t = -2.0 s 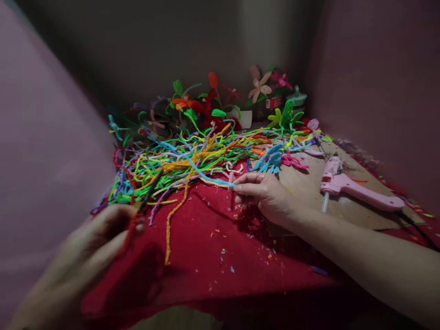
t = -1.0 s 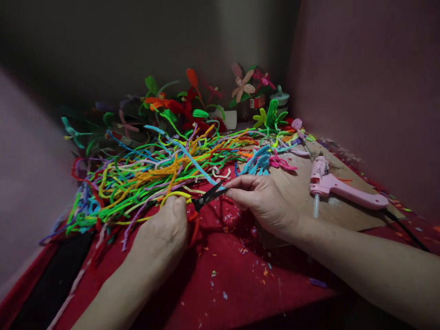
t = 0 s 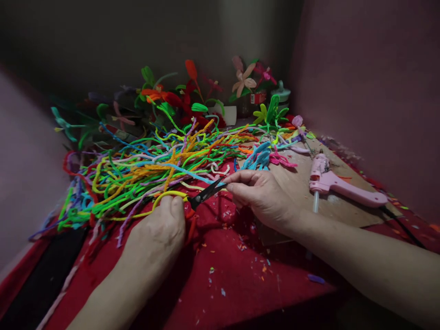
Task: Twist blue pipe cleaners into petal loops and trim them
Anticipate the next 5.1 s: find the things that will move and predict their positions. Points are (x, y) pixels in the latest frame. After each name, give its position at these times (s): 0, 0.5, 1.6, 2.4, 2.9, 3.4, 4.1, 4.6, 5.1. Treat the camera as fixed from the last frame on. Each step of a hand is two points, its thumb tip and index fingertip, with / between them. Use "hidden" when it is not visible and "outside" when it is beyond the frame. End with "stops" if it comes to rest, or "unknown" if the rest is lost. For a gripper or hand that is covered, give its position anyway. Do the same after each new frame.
scissors with red and yellow handles: (192, 204) (194, 204) (204, 212) (207, 210) (203, 210) (175, 195) (151, 179) (159, 176) (181, 190)
light blue pipe cleaner: (175, 168) (175, 173) (182, 190) (188, 178) (185, 184) (188, 186) (155, 171) (160, 168) (166, 181)
left hand: (173, 215)/(176, 219) (175, 216)/(177, 223) (188, 234)/(193, 236) (194, 230)/(196, 233) (182, 229)/(188, 236) (195, 215)/(191, 216) (202, 195)/(189, 189) (200, 192)/(187, 184) (192, 206)/(183, 209)
right hand: (226, 186)/(223, 187) (227, 187)/(225, 190) (229, 185)/(232, 190) (231, 185)/(231, 190) (229, 184)/(231, 191) (228, 183)/(233, 190) (216, 215)/(224, 222) (221, 212)/(218, 208) (229, 189)/(229, 191)

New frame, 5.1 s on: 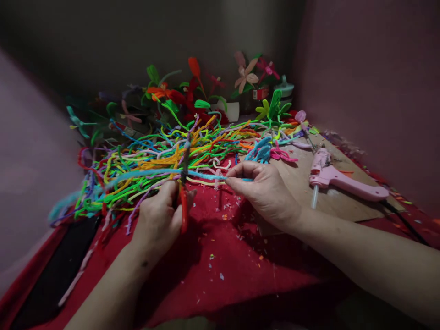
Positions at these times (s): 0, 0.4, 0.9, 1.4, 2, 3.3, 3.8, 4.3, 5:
scissors with red and yellow handles: (183, 182) (199, 195) (193, 193) (199, 195) (200, 197) (156, 173) (166, 173) (169, 176) (170, 179)
light blue pipe cleaner: (168, 171) (178, 166) (184, 173) (186, 180) (194, 180) (181, 174) (178, 162) (162, 174) (171, 185)
left hand: (193, 197)/(185, 200) (185, 206)/(185, 210) (194, 207)/(191, 210) (186, 209)/(187, 212) (183, 209)/(186, 213) (196, 184)/(185, 179) (206, 191)/(192, 178) (206, 192)/(197, 178) (203, 192)/(195, 186)
right hand: (227, 180)/(227, 183) (229, 177)/(230, 179) (233, 167)/(239, 182) (232, 161)/(239, 182) (232, 163)/(238, 184) (218, 199)/(220, 196) (214, 206)/(219, 215) (215, 199)/(215, 203) (217, 201)/(213, 192)

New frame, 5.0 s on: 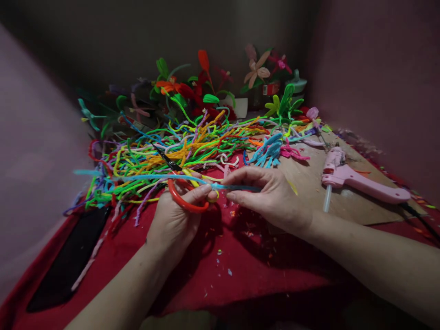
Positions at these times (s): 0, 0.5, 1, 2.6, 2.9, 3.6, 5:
scissors with red and yellow handles: (180, 172) (189, 176) (185, 174) (208, 179) (195, 174) (187, 166) (207, 189)
light blue pipe cleaner: (182, 178) (194, 182) (186, 180) (223, 175) (217, 170) (213, 169) (210, 175)
left hand: (212, 186)/(205, 180) (219, 190)/(216, 186) (220, 190)/(211, 185) (202, 201)/(203, 199) (201, 193)/(196, 187) (216, 181)/(209, 177) (192, 198)/(195, 202)
right hand: (228, 196)/(224, 187) (225, 188)/(223, 185) (228, 184)/(225, 184) (236, 163)/(237, 168) (237, 164)/(234, 167) (240, 169)/(235, 172) (241, 164)/(246, 160)

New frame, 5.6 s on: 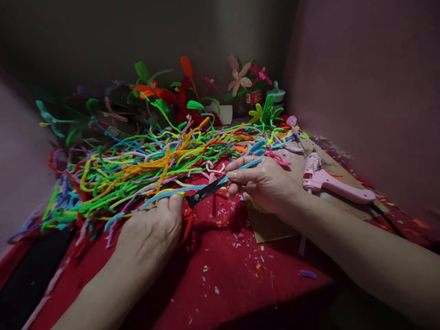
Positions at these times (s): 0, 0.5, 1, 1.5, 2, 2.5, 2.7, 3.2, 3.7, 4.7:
scissors with red and yellow handles: (190, 202) (193, 203) (195, 205) (195, 204) (193, 203) (192, 202) (192, 202) (193, 203) (192, 191) (192, 155)
light blue pipe cleaner: (194, 188) (197, 188) (200, 186) (201, 186) (201, 181) (200, 180) (201, 182) (201, 183) (205, 182) (216, 179)
left hand: (170, 210)/(171, 215) (172, 212)/(176, 220) (178, 218)/(180, 225) (174, 215)/(178, 221) (174, 216)/(177, 224) (172, 214)/(175, 220) stops
right hand: (228, 176)/(230, 171) (231, 177)/(231, 170) (231, 175)/(233, 169) (227, 178)/(231, 172) (228, 174)/(231, 167) (226, 174)/(228, 167) (227, 175)/(227, 169) (229, 175)/(228, 169) (230, 175)/(228, 170) (219, 175)/(222, 183)

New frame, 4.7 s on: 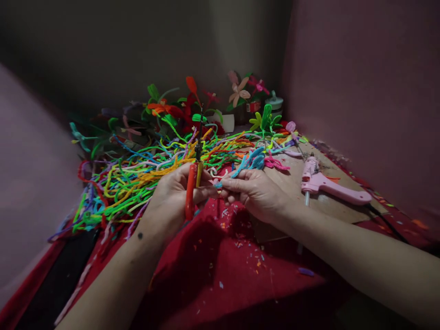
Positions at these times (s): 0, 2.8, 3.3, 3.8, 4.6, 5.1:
scissors with red and yellow handles: (197, 165) hidden hidden (201, 195) (202, 192) (203, 191)
light blue pipe cleaner: (217, 185) (226, 173) (227, 169) (228, 167) stops
right hand: (220, 182)/(223, 188) (231, 168)/(234, 165) (232, 165)/(237, 164) (234, 163)/(236, 164) (234, 162)/(238, 163) (234, 163)/(236, 166)

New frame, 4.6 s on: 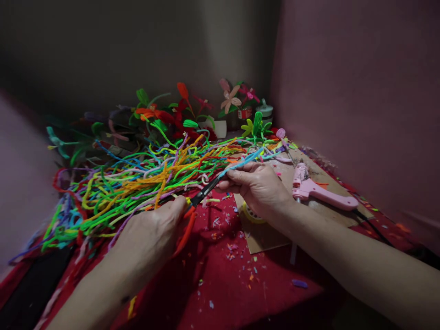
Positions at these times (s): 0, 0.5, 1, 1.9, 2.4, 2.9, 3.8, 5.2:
scissors with red and yellow handles: (193, 202) (193, 200) (194, 201) (197, 200) (173, 191) (170, 206) hidden hidden
light blue pipe cleaner: (220, 175) (221, 175) (221, 177) (220, 180) (204, 189) (192, 230) (193, 202) (184, 187)
right hand: (225, 171)/(229, 172) (224, 172)/(227, 175) (226, 174)/(228, 177) (224, 177)/(223, 179) (229, 176)/(227, 179) (236, 174)/(235, 175) (234, 160)/(241, 158) (208, 210)/(204, 220)

